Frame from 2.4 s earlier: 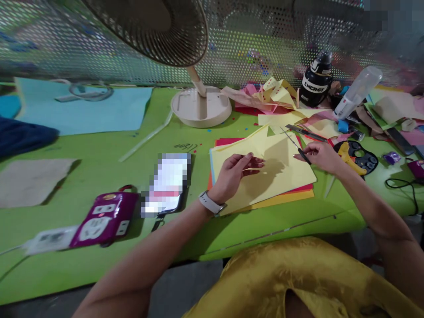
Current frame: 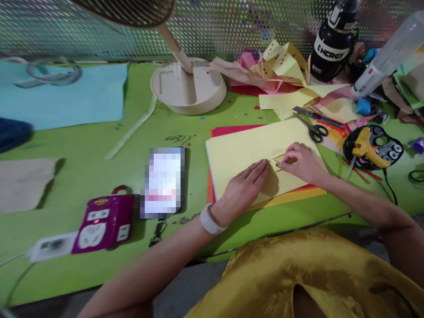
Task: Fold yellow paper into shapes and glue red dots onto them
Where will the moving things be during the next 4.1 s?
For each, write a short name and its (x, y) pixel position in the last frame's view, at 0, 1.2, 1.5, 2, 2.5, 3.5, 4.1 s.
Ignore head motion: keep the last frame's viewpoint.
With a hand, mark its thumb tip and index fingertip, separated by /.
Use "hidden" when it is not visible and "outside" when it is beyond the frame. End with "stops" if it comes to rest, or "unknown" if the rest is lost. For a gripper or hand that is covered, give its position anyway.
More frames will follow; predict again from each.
left hand: (255, 179)/(271, 168) (256, 179)/(273, 168) (258, 180)/(272, 169) (270, 182)/(276, 169) (272, 185)/(272, 176) (271, 184)/(276, 174) (270, 185)/(277, 174)

